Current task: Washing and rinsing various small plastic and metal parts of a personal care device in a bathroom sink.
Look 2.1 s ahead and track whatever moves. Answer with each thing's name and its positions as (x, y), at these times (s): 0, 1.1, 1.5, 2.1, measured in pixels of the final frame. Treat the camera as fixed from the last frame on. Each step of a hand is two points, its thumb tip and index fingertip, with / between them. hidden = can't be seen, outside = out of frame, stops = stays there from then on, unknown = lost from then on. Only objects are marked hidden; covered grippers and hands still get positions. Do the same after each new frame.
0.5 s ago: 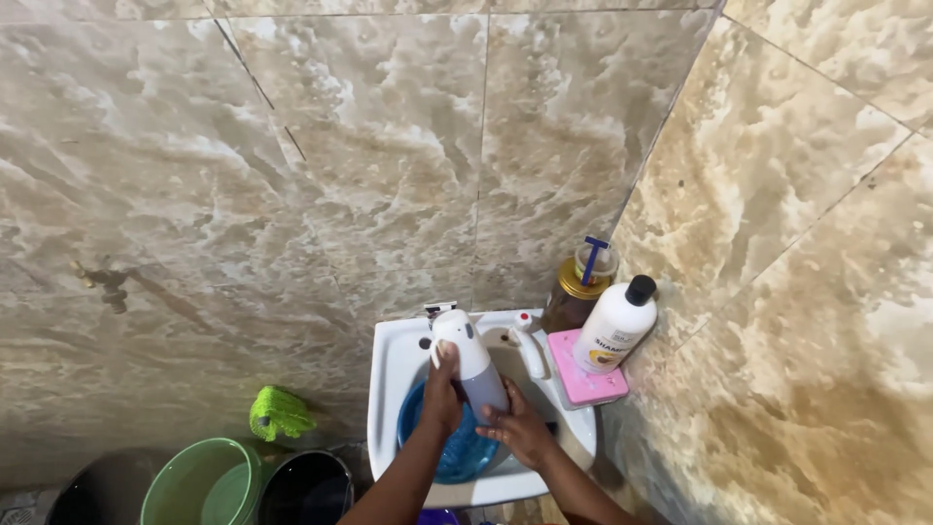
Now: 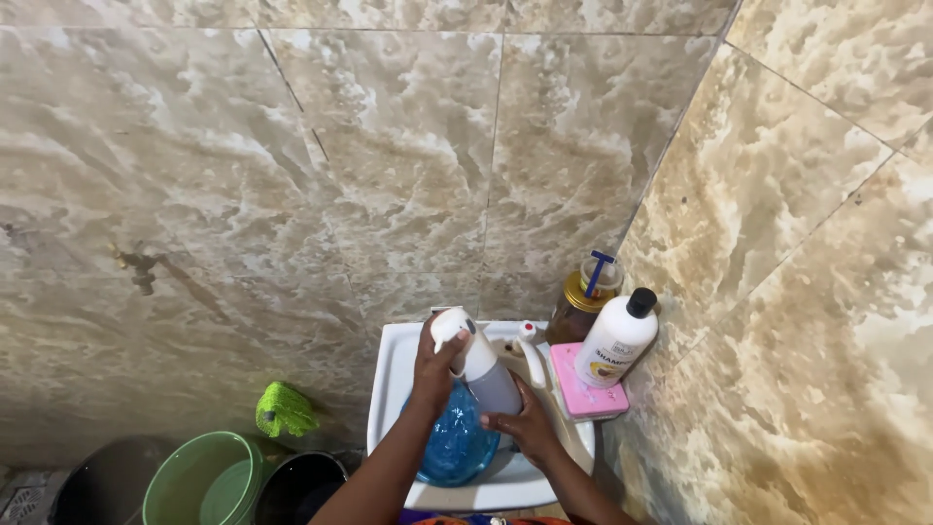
translucent grey-lilac bottle: (493, 388) (500, 368) (496, 332) (491, 329)
white spray head cap: (461, 338) (425, 316) (443, 320) (448, 321)
left hand: (468, 337)/(456, 313) (391, 324)/(426, 305) (406, 328)/(438, 308) (411, 330)/(445, 314)
right hand: (482, 419)/(495, 371) (504, 403)/(510, 344) (491, 354)/(500, 298) (484, 352)/(492, 277)

